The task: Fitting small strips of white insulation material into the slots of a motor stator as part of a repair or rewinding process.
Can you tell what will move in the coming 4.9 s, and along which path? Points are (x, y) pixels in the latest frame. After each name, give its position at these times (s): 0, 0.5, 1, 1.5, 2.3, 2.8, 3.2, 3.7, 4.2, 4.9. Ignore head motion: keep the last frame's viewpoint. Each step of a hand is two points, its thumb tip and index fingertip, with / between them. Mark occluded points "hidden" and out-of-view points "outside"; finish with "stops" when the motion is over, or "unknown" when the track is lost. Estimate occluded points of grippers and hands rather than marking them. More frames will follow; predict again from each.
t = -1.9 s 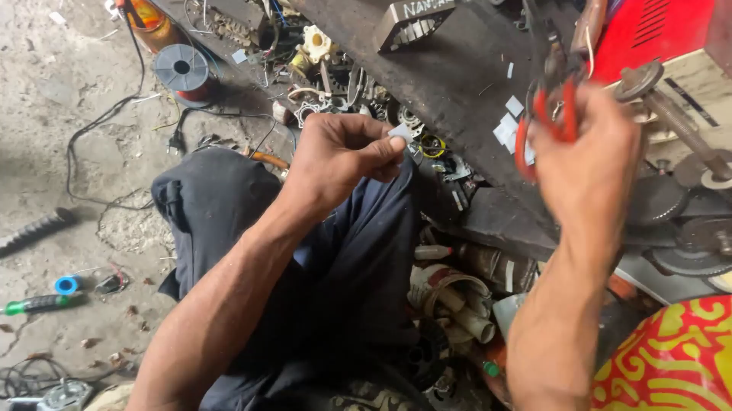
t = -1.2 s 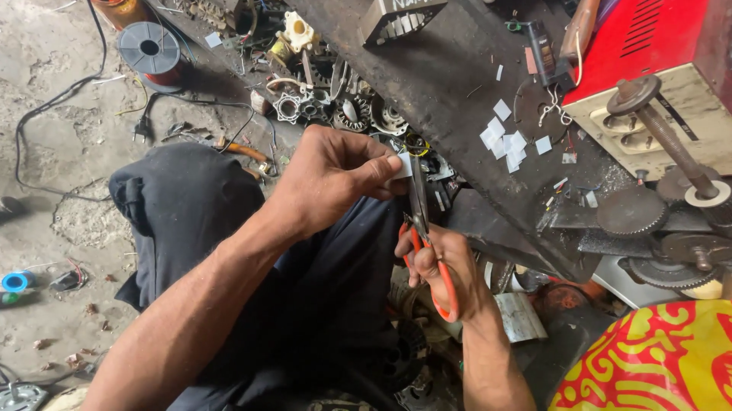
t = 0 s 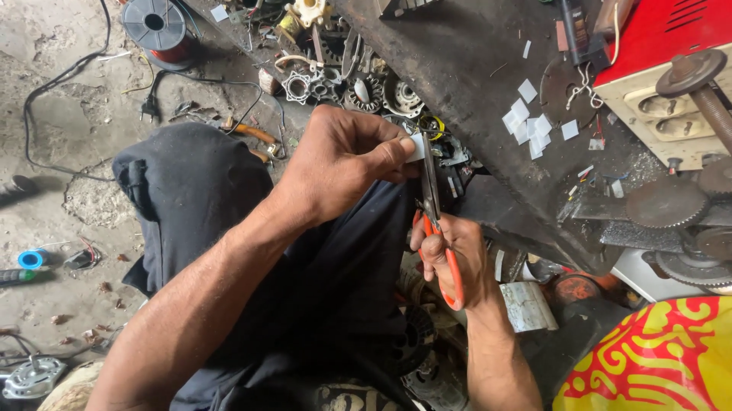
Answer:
orange-handled scissors: (435, 224) (435, 225) (437, 223) (410, 220) (396, 228) stops
metal motor stator: (408, 6) (408, 6) (408, 6) (408, 6) (408, 6) (408, 6) (417, 3) outside (432, 12) (434, 16)
small white insulation piece: (416, 147) (419, 159) (423, 165) (383, 126) (427, 167) (429, 157) (458, 142) (434, 65) (424, 47) hidden
left hand: (420, 143)/(420, 153) (417, 160)/(420, 170) (420, 162)/(425, 172) (392, 138)/(391, 137) (426, 171)/(427, 169) (431, 160)/(430, 155) unknown
right hand: (421, 231)/(412, 244) (417, 231)/(409, 243) (426, 225)/(411, 244) (393, 244)/(413, 223) (422, 176)/(431, 173) (425, 167)/(435, 149) (451, 151)/(470, 134) (433, 72)/(436, 55) (429, 50)/(432, 51) (427, 43)/(435, 45)

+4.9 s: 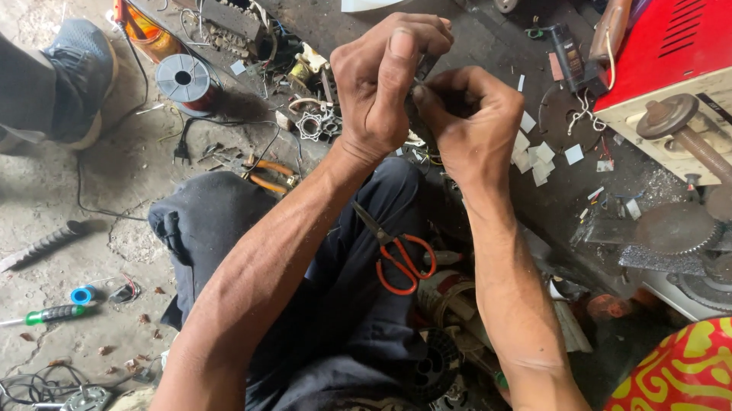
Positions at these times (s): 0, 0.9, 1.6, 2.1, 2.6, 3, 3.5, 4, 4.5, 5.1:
metal motor stator: (421, 69) (415, 62) (450, 208) (443, 238) (425, 238) (438, 213) (458, 174) (451, 87) (447, 36) (433, 53)
left hand: (401, 37)/(442, 56) (368, 16)/(435, 42) (428, 251)/(502, 236) (425, 355)/(511, 257) (424, 333)/(513, 249) (409, 259)/(500, 228) (395, 110)/(485, 165) outside/(432, 51) (494, 40)/(487, 12) (501, 152)/(512, 148)
right hand: (418, 90)/(426, 92) (416, 100)/(424, 94) (440, 220)/(501, 123) (501, 143)/(527, 186) (425, 194)/(438, 201) (431, 203)/(451, 197) (448, 196)/(441, 175) (521, 141)/(538, 116) (509, 158)/(509, 158) (491, 160)/(516, 137)

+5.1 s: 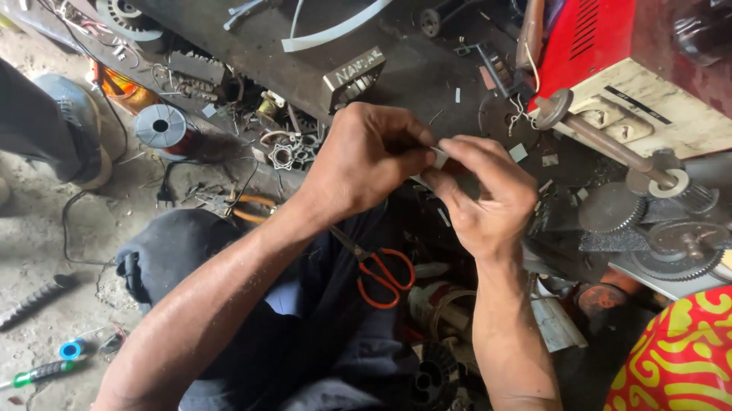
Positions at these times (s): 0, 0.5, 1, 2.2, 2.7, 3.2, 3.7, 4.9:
metal motor stator: (353, 80) (353, 80) (361, 75) (369, 122) (353, 121) (344, 127) (379, 192) (365, 91)
small white insulation piece: (438, 158) (433, 148) (387, 141) hidden (368, 142) (378, 149) hidden hidden
left hand: (432, 155)/(440, 151) (428, 141)/(428, 147) (379, 6)/(384, 71) (343, 88)/(398, 113) (307, 68)/(392, 105) (285, 56)/(394, 120) (346, 161)/(393, 190) (406, 70)/(380, 108)
right hand: (429, 164)/(445, 141) (427, 155)/(439, 137) (387, 147)/(392, 132) (378, 135)/(390, 139) (369, 143)/(382, 141) (382, 155)/(383, 151) (382, 197)/(430, 137) (431, 184)/(465, 144)

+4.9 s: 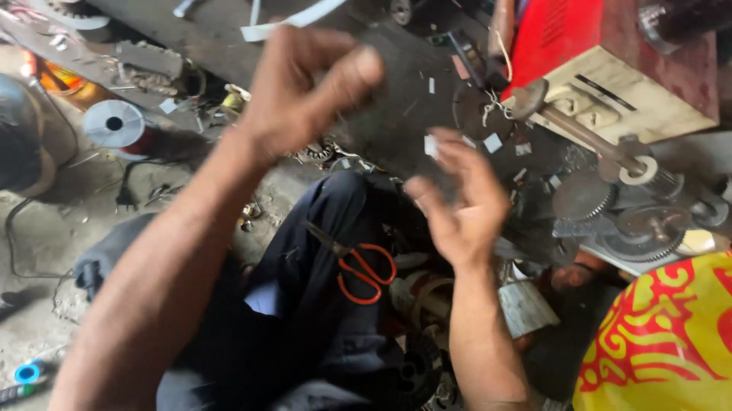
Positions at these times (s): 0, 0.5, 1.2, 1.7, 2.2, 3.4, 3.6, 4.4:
orange-handled scissors: (351, 261) (351, 261) (351, 261) (351, 264) (422, 258) (451, 221) (420, 240) (388, 264)
metal motor stator: (337, 86) (348, 69) (340, 86) stops
small white insulation piece: hidden hidden (406, 200) (356, 202) (357, 201) (379, 223) (365, 213) (359, 204)
left hand: (380, 63)/(354, 104) (393, 80)/(390, 71) (381, 188)/(385, 193) (357, 210)/(356, 205) (352, 202)/(354, 206) (376, 229)/(379, 230) (358, 215)/(363, 219) (357, 202)/(361, 209)
right hand: (410, 181)/(442, 140) (412, 180)/(419, 173) (415, 199)/(435, 187) (355, 277)/(364, 258) (388, 282)/(393, 284) (386, 234)/(412, 236) (385, 248)/(381, 245) (383, 273)/(370, 283)

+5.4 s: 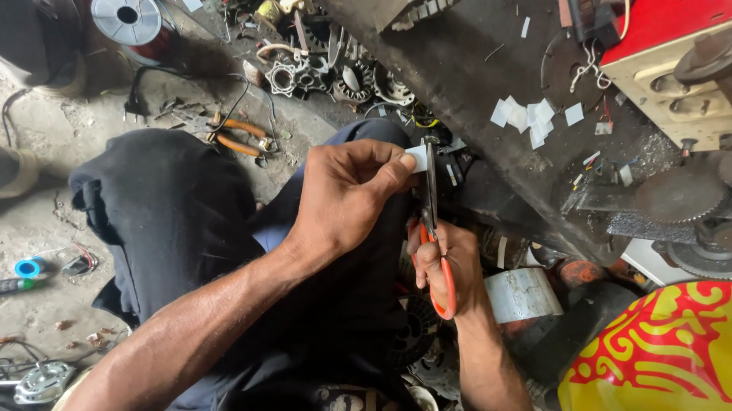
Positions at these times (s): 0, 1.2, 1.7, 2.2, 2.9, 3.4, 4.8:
orange-handled scissors: (432, 231) (431, 228) (370, 232) stops
metal motor stator: (412, 11) (412, 11) (412, 11) (412, 11) outside outside (425, 5)
small white insulation piece: (416, 159) (409, 164) (409, 178) (411, 181) (440, 67) hidden hidden
left hand: (410, 155)/(414, 162) (408, 162)/(409, 165) (404, 174)/(411, 161) (407, 183)/(407, 166) outside outside outside
right hand: (415, 244)/(406, 254) (403, 238)/(408, 251) (416, 212)/(427, 182) (414, 194)/(418, 173) (442, 73)/(447, 60) (424, 27)/(429, 29) (421, 70)/outside

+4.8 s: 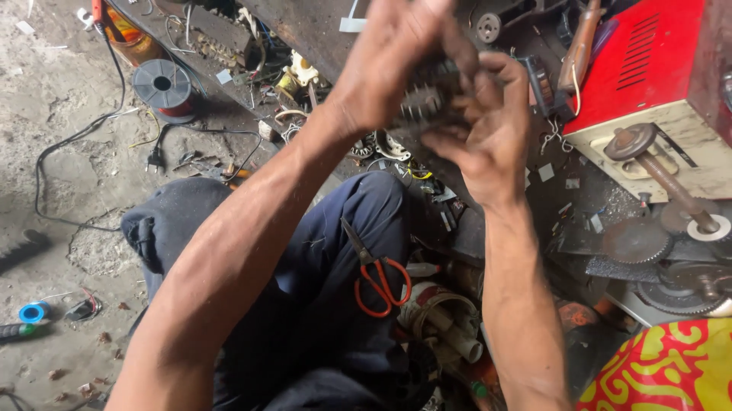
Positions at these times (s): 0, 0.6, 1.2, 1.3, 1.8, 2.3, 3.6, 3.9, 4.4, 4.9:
metal motor stator: (426, 97) (473, 192) (454, 134) (451, 127) (441, 98) (440, 90) (441, 96) (454, 96) stops
small white insulation piece: hidden hidden hidden hidden hidden (502, 124) (493, 119) (476, 129) (426, 135) hidden
left hand: (443, 6)/(470, 81) (522, 254)/(505, 218) (527, 141)/(508, 144) (517, 100)/(475, 111) (492, 123)/(477, 118) (510, 105)/(466, 120) (490, 116)/(478, 120) (506, 68)/(460, 115) (493, 26)/(467, 108) (492, 29)/(456, 111)
right hand: (422, 137)/(474, 73) (444, 194)/(469, 181) (469, 185)/(528, 141) (524, 186)/(542, 169) (491, 181)/(491, 183) (515, 137)/(510, 128) (490, 122)/(503, 112) (473, 133)/(485, 124) (431, 135)/(434, 140) (436, 129)/(437, 134)

